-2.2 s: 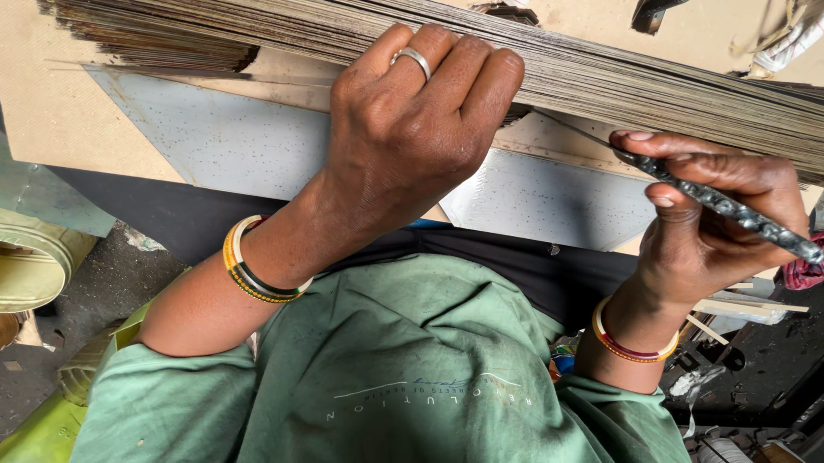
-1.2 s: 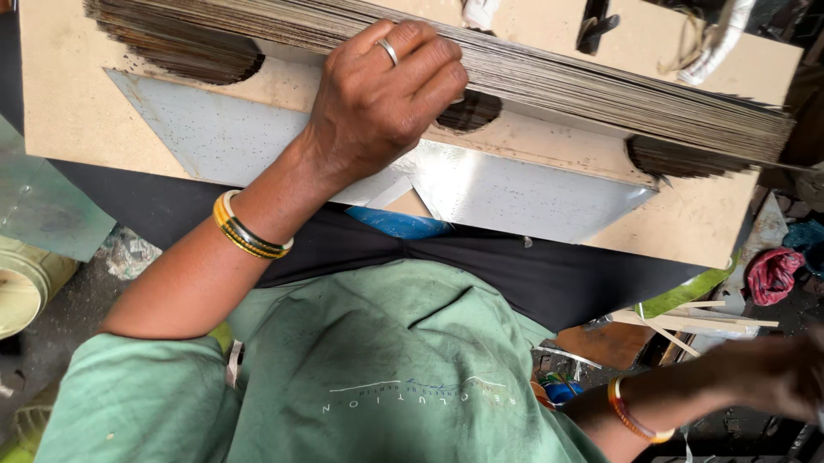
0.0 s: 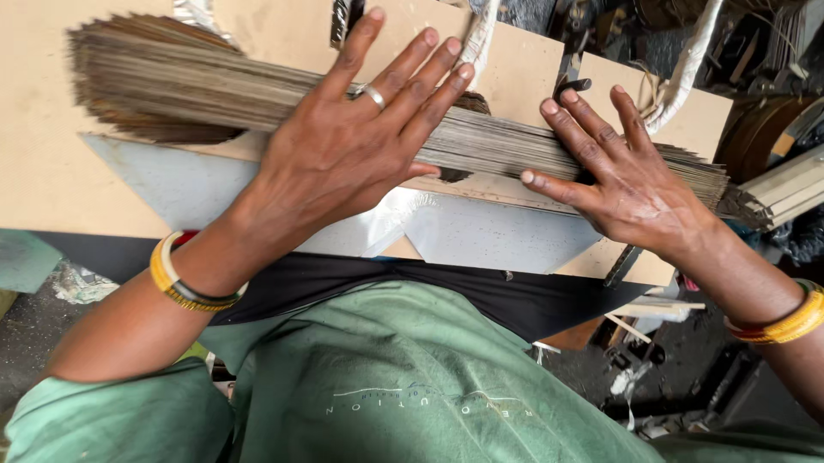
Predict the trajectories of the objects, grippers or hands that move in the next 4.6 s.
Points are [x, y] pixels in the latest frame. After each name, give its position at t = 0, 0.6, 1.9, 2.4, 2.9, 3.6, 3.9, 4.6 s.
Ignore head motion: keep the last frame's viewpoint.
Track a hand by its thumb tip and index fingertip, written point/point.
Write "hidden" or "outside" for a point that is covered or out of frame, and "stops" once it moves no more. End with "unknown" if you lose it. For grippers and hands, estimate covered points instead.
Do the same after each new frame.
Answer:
notched grey trapezoid steel sheet: [406, 212] [406, 212] [407, 218] [407, 216] [415, 216] [415, 215] [417, 217] [424, 222]
left hand: [433, 174]/[461, 65] [406, 153]/[444, 87] [396, 263]/[389, 191] [396, 260]/[389, 192] [400, 246]/[396, 187] [402, 252]/[393, 187] [403, 250]/[391, 191] [398, 247]/[397, 194]
right hand: [578, 176]/[520, 182] [570, 178]/[494, 193] [424, 258]/[445, 203] [426, 260]/[451, 205] [429, 260]/[449, 204] [428, 261]/[448, 199] [432, 260]/[452, 198] [439, 264]/[457, 204]

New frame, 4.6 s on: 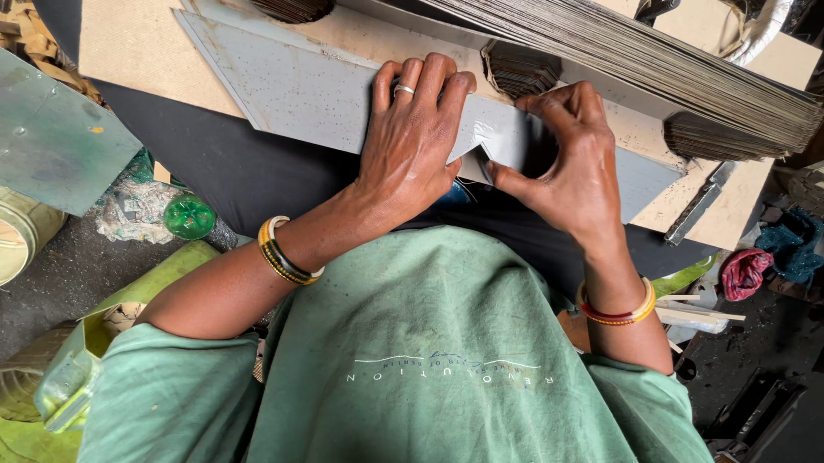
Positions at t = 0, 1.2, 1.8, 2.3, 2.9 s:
notched grey trapezoid steel sheet: [484, 126] [473, 165] [451, 94] [464, 40] [658, 75]
notched grey trapezoid steel sheet: hidden [422, 103] [422, 103] [422, 103] [445, 121]
left hand: [453, 156]/[464, 82] [481, 155]/[503, 129] outside outside [413, 95]/outside
right hand: [496, 172]/[523, 105] [499, 187]/[550, 152] [563, 140]/[550, 136] [565, 100]/[559, 101] [663, 171]/[677, 162]

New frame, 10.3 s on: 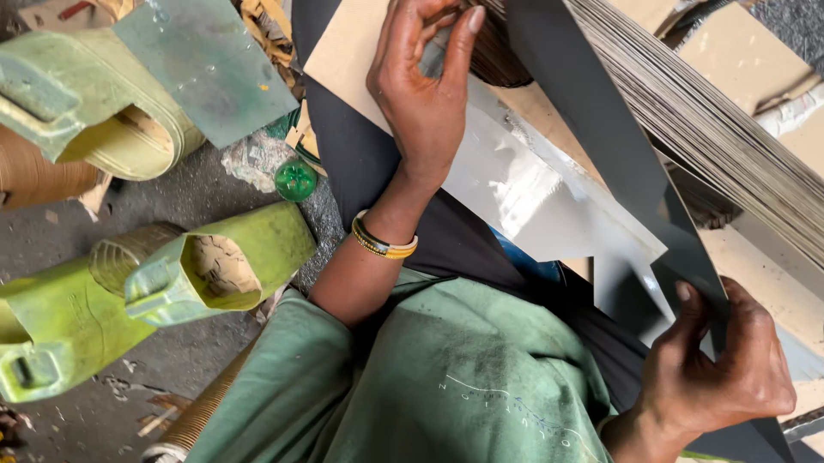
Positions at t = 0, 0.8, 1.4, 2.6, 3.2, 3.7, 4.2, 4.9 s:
notched grey trapezoid steel sheet: [663, 219] [678, 208] [684, 195] [689, 173] [700, 186] [731, 199] [751, 202] [763, 238]
left hand: [473, 17]/[459, 5] [466, 20]/[456, 22] [463, 24]/[453, 16] [459, 11]/outside [470, 10]/outside unknown
right hand: [694, 309]/[714, 301] [703, 288]/[723, 274] [715, 271]/[731, 262] [713, 245]/[737, 238] [733, 254]/[750, 228] [778, 266]/[811, 257] [817, 266]/outside [809, 271]/[813, 280]

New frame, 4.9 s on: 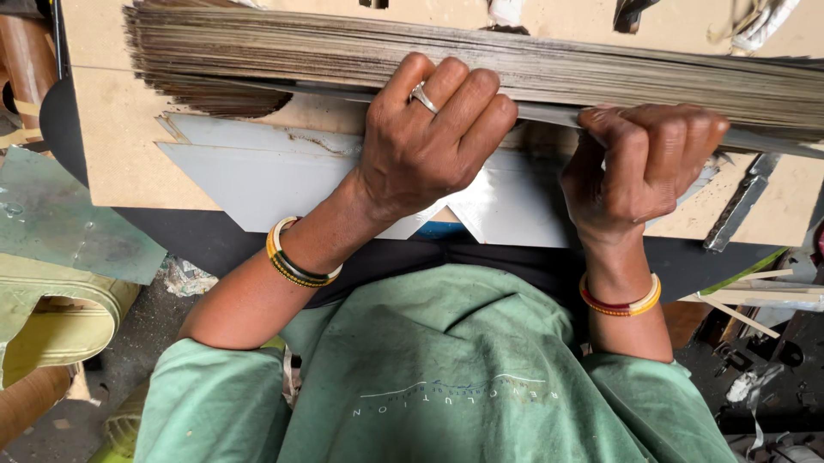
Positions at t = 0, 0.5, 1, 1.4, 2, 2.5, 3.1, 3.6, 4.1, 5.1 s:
notched grey trapezoid steel sheet: [528, 113] [510, 89] hidden hidden hidden hidden hidden hidden hidden hidden
notched grey trapezoid steel sheet: [470, 193] [470, 193] [470, 193] [470, 193] [470, 193] [454, 173] [470, 149] [464, 153] [456, 155] [477, 177]
right hand: [592, 113]/[596, 120] [587, 116]/[623, 62] [610, 117]/[605, 69] [625, 100]/[595, 72] [637, 106]/[620, 64] [478, 229]/[506, 160] [484, 204]/[516, 121] [482, 207]/[506, 131] [476, 207]/[487, 133] [488, 229]/[520, 160]

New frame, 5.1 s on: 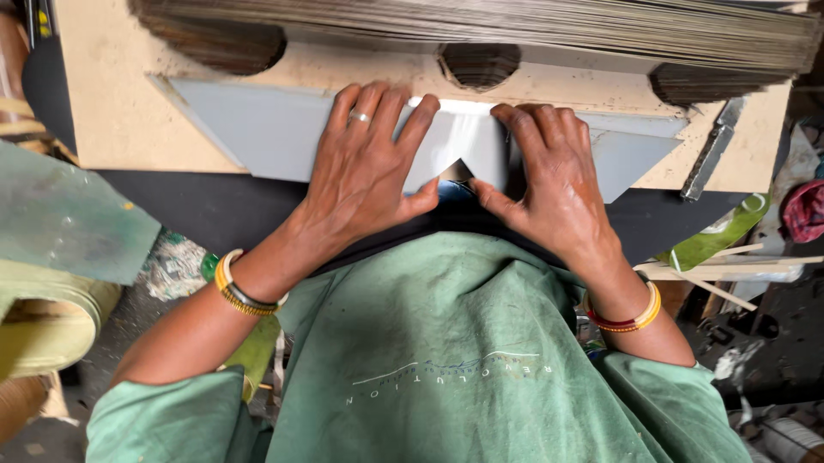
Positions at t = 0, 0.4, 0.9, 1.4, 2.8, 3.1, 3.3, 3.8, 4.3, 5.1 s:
notched grey trapezoid steel sheet: [460, 135] [475, 161] [597, 91] [619, 75] [491, 42] [482, 38] [486, 55] [485, 21] [480, 10] hidden
left hand: [431, 179]/[426, 100] [422, 153]/[432, 134] [519, 100]/[532, 89] [580, 68]/[593, 49] [474, 3]/outside [456, 2]/[468, 6] [457, 17]/[468, 25] outside outside [455, 54]/outside
right hand: [473, 188]/[500, 114] [529, 165]/[525, 125] outside/[817, 101] outside [780, 96]/[769, 89] [783, 82]/[775, 77] [787, 81]/[787, 75] [778, 66]/[790, 58] [715, 50]/[790, 5] [600, 49]/[530, 59]

